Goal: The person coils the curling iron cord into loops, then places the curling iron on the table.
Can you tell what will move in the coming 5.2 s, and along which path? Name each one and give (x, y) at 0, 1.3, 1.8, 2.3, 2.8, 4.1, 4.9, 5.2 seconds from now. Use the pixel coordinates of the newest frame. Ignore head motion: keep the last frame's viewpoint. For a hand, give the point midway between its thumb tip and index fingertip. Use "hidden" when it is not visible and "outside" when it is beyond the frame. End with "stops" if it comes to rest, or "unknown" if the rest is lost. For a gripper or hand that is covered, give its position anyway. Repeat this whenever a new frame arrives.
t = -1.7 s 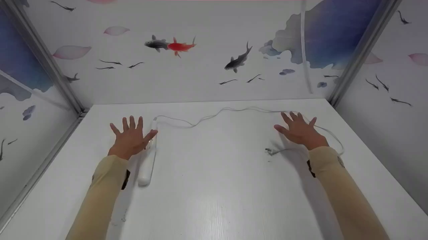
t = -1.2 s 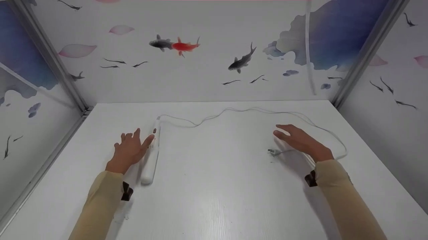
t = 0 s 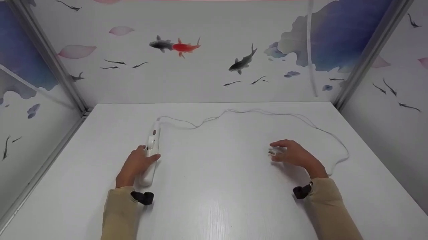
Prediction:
white curling iron with power cord: (151, 152) (151, 150) (148, 147) (148, 142) (153, 138) (185, 138) (191, 140) (189, 139)
left hand: (156, 152) (157, 150) (154, 147) (152, 143) (161, 137) (191, 140) (197, 143) (195, 142)
right hand: (274, 152) (280, 149) (291, 151) (303, 150) (314, 146) (291, 130) (244, 144) (237, 147)

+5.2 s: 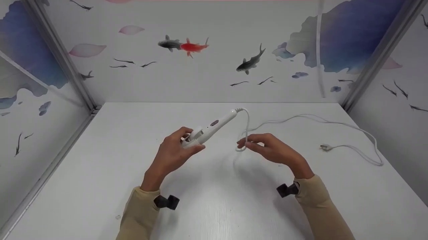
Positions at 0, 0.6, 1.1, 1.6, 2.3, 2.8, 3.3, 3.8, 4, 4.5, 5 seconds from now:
white curling iron with power cord: (197, 138) (204, 142) (214, 151) (221, 162) (213, 147) (209, 143) (212, 147) (224, 165) (225, 165) (222, 157) (213, 145)
left hand: (203, 141) (207, 145) (216, 155) (221, 166) (214, 152) (210, 147) (214, 153) (223, 169) (224, 170) (221, 160) (215, 150)
right hand: (244, 147) (244, 162) (244, 155) (248, 143) (246, 144) (247, 146) (249, 156) (251, 156) (252, 153) (249, 155) (245, 154)

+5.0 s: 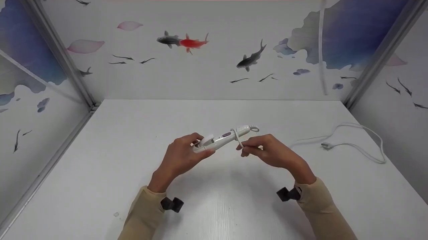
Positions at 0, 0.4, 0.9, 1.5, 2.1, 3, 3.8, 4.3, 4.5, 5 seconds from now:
white curling iron with power cord: (212, 143) (215, 147) (226, 164) (229, 168) (216, 145) (216, 140) (227, 156) (230, 162) (227, 157) (218, 144)
left hand: (213, 148) (216, 152) (224, 167) (227, 170) (215, 150) (217, 145) (226, 160) (228, 166) (225, 162) (217, 148)
right hand: (244, 152) (250, 153) (254, 155) (249, 154) (246, 149) (253, 148) (255, 141) (253, 146) (252, 143) (246, 142)

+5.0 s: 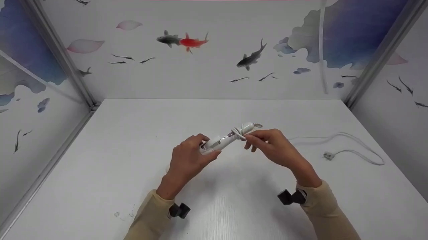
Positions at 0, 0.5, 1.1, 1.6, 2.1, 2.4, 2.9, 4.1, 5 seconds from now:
white curling iron with power cord: (218, 143) (214, 138) (223, 148) (229, 160) (228, 155) (230, 160) (227, 157) (221, 144) (218, 143)
left hand: (217, 148) (216, 143) (225, 153) (229, 166) (227, 159) (228, 165) (227, 161) (221, 150) (221, 147)
right hand: (247, 141) (247, 148) (250, 144) (254, 145) (254, 141) (252, 146) (249, 145) (242, 152) (244, 151)

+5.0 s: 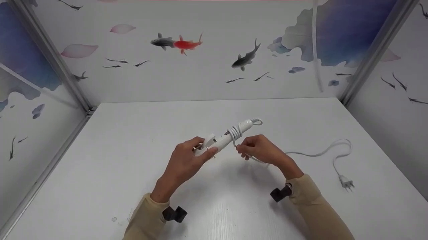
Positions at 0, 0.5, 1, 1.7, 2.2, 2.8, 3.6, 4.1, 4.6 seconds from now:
white curling iron with power cord: (214, 145) (217, 149) (224, 161) (225, 162) (219, 151) (213, 144) (214, 144) (216, 145) (224, 158)
left hand: (217, 148) (219, 153) (226, 165) (225, 166) (219, 155) (212, 148) (216, 147) (219, 150) (225, 162)
right hand: (240, 151) (242, 146) (246, 147) (246, 147) (244, 143) (242, 153) (240, 155) (240, 154) (246, 150)

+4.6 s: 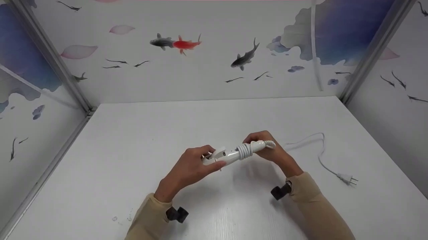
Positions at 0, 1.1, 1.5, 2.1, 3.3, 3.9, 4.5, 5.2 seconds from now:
white curling iron with power cord: (223, 157) (221, 158) (216, 150) (212, 143) (227, 160) (230, 168) (221, 152) (215, 144)
left hand: (224, 161) (221, 162) (216, 155) (211, 146) (226, 163) (230, 170) (221, 156) (216, 148)
right hand: (246, 149) (240, 147) (238, 146) (240, 152) (248, 153) (247, 147) (244, 146) (241, 154)

